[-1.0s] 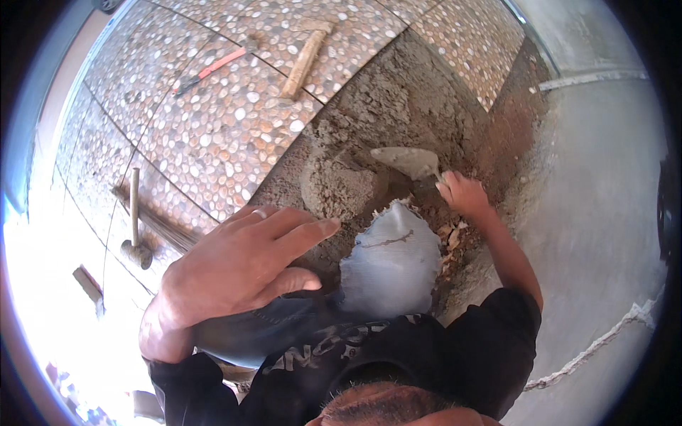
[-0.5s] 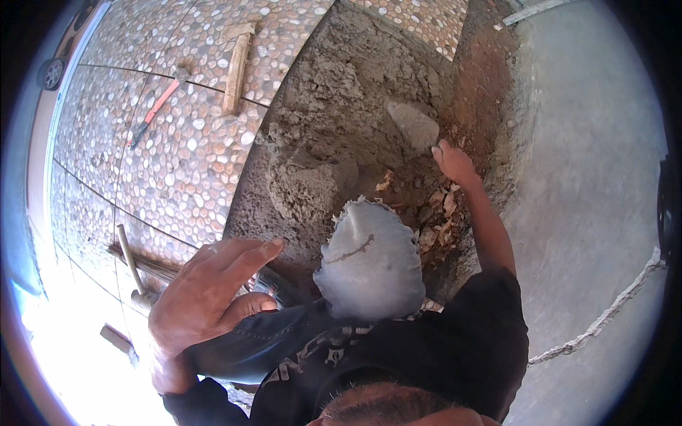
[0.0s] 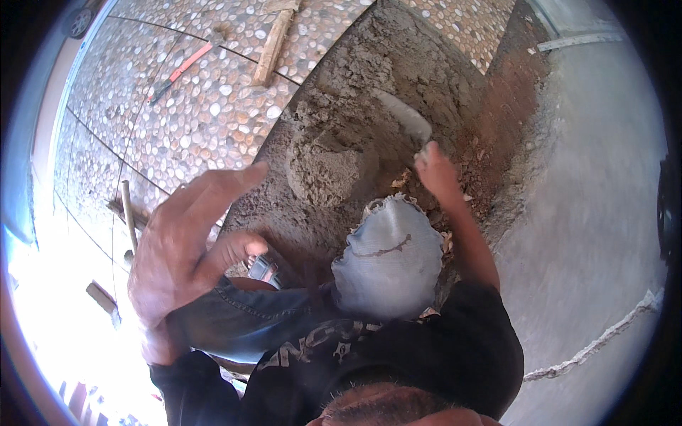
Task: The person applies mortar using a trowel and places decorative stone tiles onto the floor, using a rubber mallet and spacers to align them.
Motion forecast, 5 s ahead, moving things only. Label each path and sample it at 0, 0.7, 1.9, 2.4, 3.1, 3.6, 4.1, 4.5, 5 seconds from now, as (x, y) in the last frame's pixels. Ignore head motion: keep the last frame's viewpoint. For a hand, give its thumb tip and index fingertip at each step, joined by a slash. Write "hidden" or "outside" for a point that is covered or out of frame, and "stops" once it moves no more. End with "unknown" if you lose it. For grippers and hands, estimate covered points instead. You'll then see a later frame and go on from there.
metal trowel with wooden handle: (410, 120) (379, 143) (326, 193) (350, 157) (371, 128) (400, 161) (417, 181) (467, 138) (444, 153)
left hand: (269, 257)/(254, 173) (196, 207)/(194, 129) (175, 248)/(200, 176) (175, 295)/(198, 184) (260, 233)/(248, 145) (241, 172)/(244, 130) (260, 127)/(265, 102) (238, 212)/(235, 147) (283, 194)/(269, 141)
right hand: (414, 166)/(426, 160) (409, 177)/(418, 167) (360, 205)/(365, 193) (367, 184)/(376, 174) (389, 163)/(399, 153) (417, 191)/(426, 183) (406, 214)/(417, 213) (462, 170)/(469, 174) (448, 186)/(456, 180)

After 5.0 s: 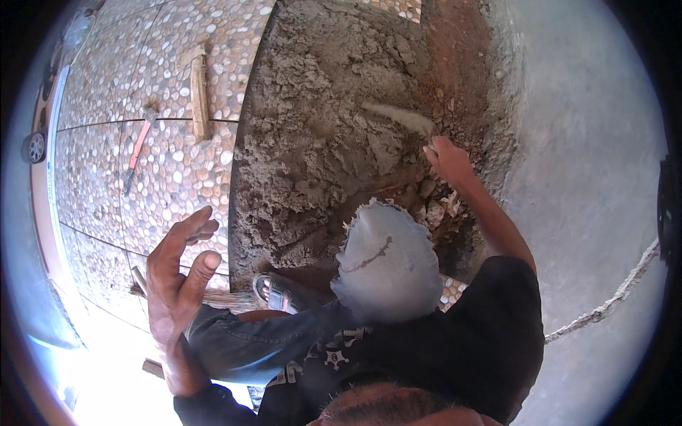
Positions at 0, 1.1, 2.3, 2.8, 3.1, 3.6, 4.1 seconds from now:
metal trowel with wooden handle: (409, 120) (416, 48) (368, 90) (377, 42) (380, 30) (401, 37) (382, 14)
left hand: (220, 260)/(202, 211) (209, 240)/(193, 212) (221, 260)/(202, 221) (221, 247)/(205, 211) (218, 250)/(200, 216) (226, 263)/(205, 222) (228, 250)/(211, 213)
right hand: (426, 152)/(433, 143) (433, 64)/(437, 63) (404, 98)/(407, 90) (409, 53)/(411, 47) (398, 41)/(403, 34) (418, 49)/(424, 52) (390, 27)/(397, 35)

